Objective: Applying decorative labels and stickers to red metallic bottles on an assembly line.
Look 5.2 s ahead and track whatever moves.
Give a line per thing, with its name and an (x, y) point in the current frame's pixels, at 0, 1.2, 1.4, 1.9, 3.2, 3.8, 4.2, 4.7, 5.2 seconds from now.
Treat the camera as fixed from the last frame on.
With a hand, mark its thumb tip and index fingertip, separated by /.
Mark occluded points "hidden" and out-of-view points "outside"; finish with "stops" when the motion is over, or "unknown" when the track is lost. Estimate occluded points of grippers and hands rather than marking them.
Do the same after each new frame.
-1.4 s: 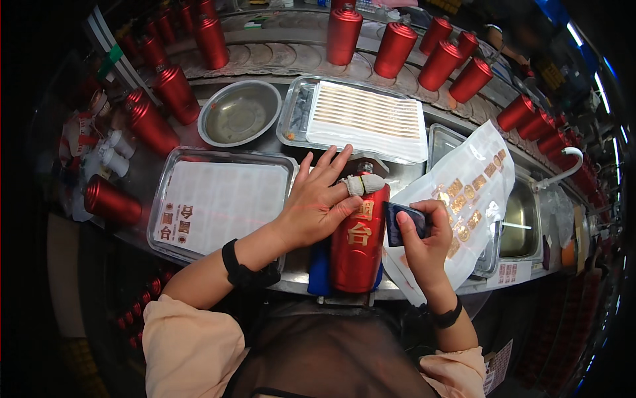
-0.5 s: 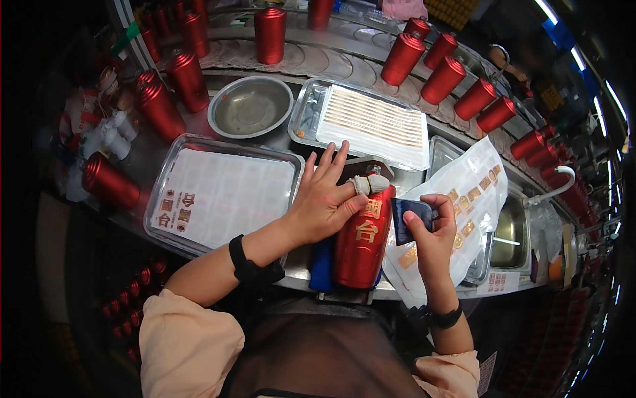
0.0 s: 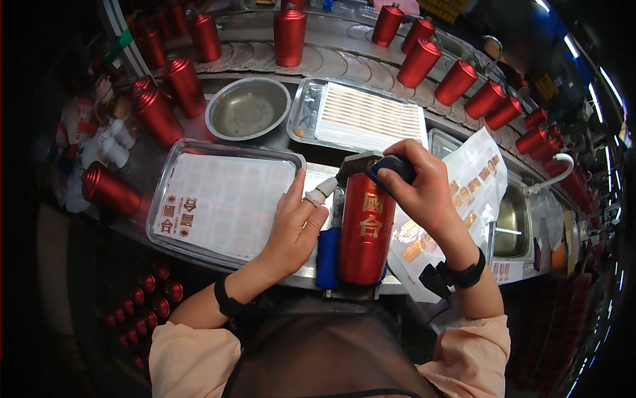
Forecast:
dark blue squeegee card: (390, 171) (388, 263) (409, 210) (416, 212) (429, 248) (446, 223) hidden hidden hidden
left hand: (325, 210)/(328, 195) (358, 230)/(349, 204) (357, 230)/(347, 203) (357, 228)/(349, 188) (314, 227)/(317, 199) (312, 226)/(311, 202) (313, 227)/(312, 202) (314, 229)/(315, 208) (312, 228)/(315, 207)
right hand: (391, 166)/(397, 152) (393, 268)/(394, 254) (408, 207)/(415, 201) (415, 206)/(423, 202) (433, 229)/(430, 230) (446, 201)/(440, 189) (441, 198)/(439, 190) (446, 191)/(441, 183) (461, 196)/(451, 181)

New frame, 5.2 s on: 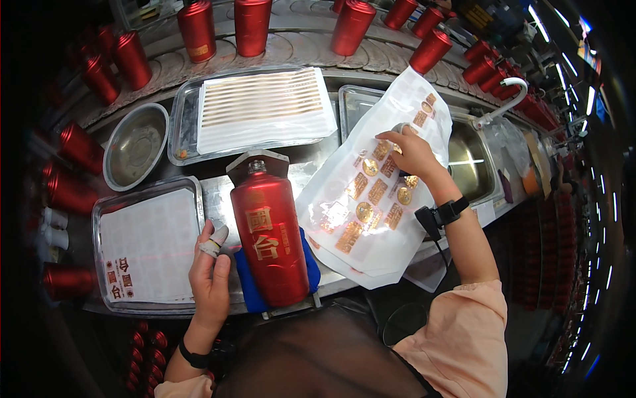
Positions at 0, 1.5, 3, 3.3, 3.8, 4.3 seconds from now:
dark blue squeegee card: hidden (429, 214) (365, 286) (363, 284) (363, 277) (339, 293)
gold label strip with round medallion: (371, 166) (385, 196) (280, 264) stops
left hand: (223, 256)/(222, 229) (337, 219)/(328, 134) (235, 272)/(223, 245) (220, 265)/(211, 241) (286, 295)/(253, 237) (278, 285)/(238, 225)
right hand: (397, 153)/(381, 139) (413, 172)/(415, 167) (323, 256)/(329, 260) (322, 255)/(327, 256) (325, 248)/(327, 246) (303, 270)/(313, 232)

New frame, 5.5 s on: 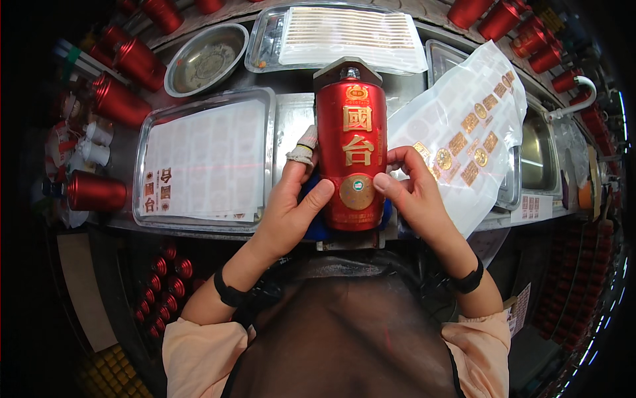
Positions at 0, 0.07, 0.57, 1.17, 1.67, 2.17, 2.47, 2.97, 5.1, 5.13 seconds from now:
dark blue squeegee card: hidden hidden hidden hidden hidden (408, 226) hidden hidden (416, 245) (416, 244)
left hand: (333, 182)/(315, 130) (337, 183)/(318, 130) (340, 184)/(319, 130) (350, 186)/(323, 128) (348, 184)/(325, 132) (352, 176)/(328, 126) (355, 179)/(329, 127) (347, 185)/(321, 128) (338, 207)/(310, 143) (340, 209)/(312, 144)
right hand: (371, 178)/(383, 160) (366, 179)/(384, 162) (371, 179)/(383, 161) (370, 184)/(382, 161) (367, 188)/(384, 160) (366, 176)/(384, 158) (366, 181)/(384, 159) (374, 186)/(384, 159) (388, 191)/(396, 178) (385, 195)/(393, 182)

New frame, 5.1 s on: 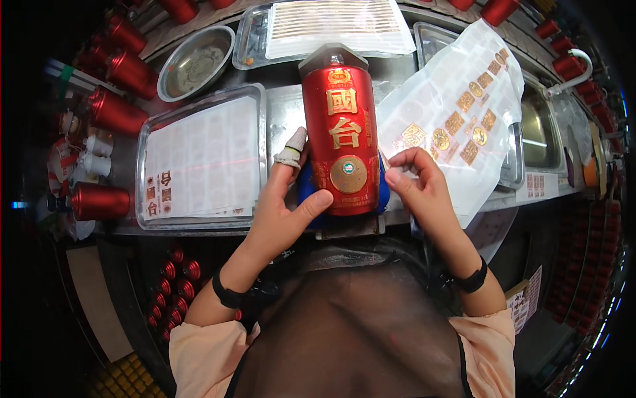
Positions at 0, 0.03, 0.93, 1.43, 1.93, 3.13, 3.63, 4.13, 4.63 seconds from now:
red metallic bottle with gold characters: (341, 137) (340, 137) (343, 135) (342, 135) (338, 135) (325, 130) (344, 136) stops
dark blue squeegee card: (416, 227) (416, 226) hidden hidden hidden (371, 192) (419, 174) (365, 165) (361, 208)
gold label strip with round medallion: (349, 174) (348, 173) (352, 171) (351, 171) (345, 171) (320, 170) (351, 175) (355, 178) (358, 176)
left hand: (331, 192)/(300, 131) (333, 194)/(301, 132) (325, 187)/(308, 136) (333, 196)/(306, 132) (335, 196)/(303, 134) (312, 191)/(295, 146) (345, 197)/(312, 132) (353, 200)/(310, 134) (336, 193)/(311, 137)
right hand: (382, 173)/(391, 159) (380, 177)/(388, 164) (377, 187)/(383, 174) (373, 190)/(382, 174) (379, 186)/(378, 175) (343, 198)/(369, 173) (420, 165)/(421, 142) (373, 162)/(364, 135) (382, 220)/(358, 212)

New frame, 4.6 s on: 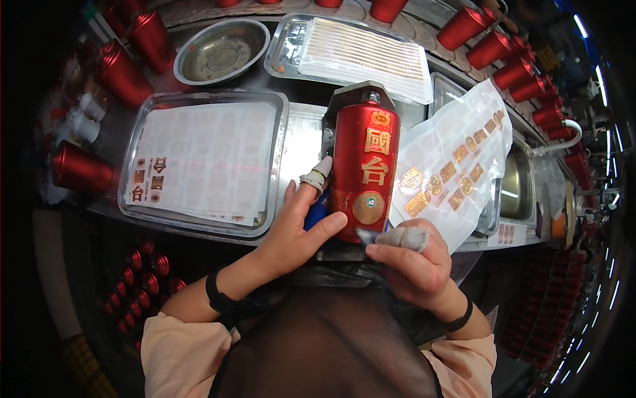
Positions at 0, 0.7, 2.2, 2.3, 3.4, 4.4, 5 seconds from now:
dark blue squeegee card: (374, 238) (380, 221) (406, 212) (410, 213) (407, 259) (389, 248) (387, 248)
left hand: (347, 219)/(327, 161) (335, 208)/(327, 164) (344, 220)/(326, 165) (344, 221)/(326, 166) (354, 237)/(328, 157) (355, 199)/(335, 146) (355, 214)/(328, 154)
right hand: (387, 250)/(375, 241) (386, 242)/(380, 230) (398, 200)/(411, 192) (406, 199)/(418, 191) (394, 217)/(391, 227) (377, 202)/(391, 201) (374, 207)/(395, 200)

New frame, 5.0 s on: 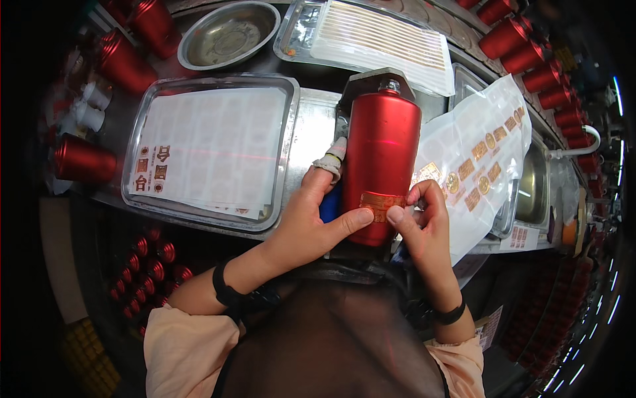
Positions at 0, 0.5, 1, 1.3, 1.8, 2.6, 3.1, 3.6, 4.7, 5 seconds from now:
gold label strip with round medallion: (382, 206) (382, 206) (381, 207) (378, 206) (380, 204) (374, 206) (367, 205) stops
left hand: (369, 213)/(343, 145) (366, 202)/(342, 144) (371, 200)/(346, 138) (357, 189)/(342, 140) (370, 206)/(348, 139) (372, 193)/(348, 137) (368, 207)/(346, 144) unknown
right hand: (390, 207)/(412, 200) (390, 204)/(413, 199) (392, 201)/(412, 199) (398, 199)/(412, 200) (375, 212)/(411, 204) (390, 190)/(402, 200) (385, 214)/(403, 205) (386, 201)/(402, 201) (389, 209)/(401, 203) (391, 213)/(398, 211)

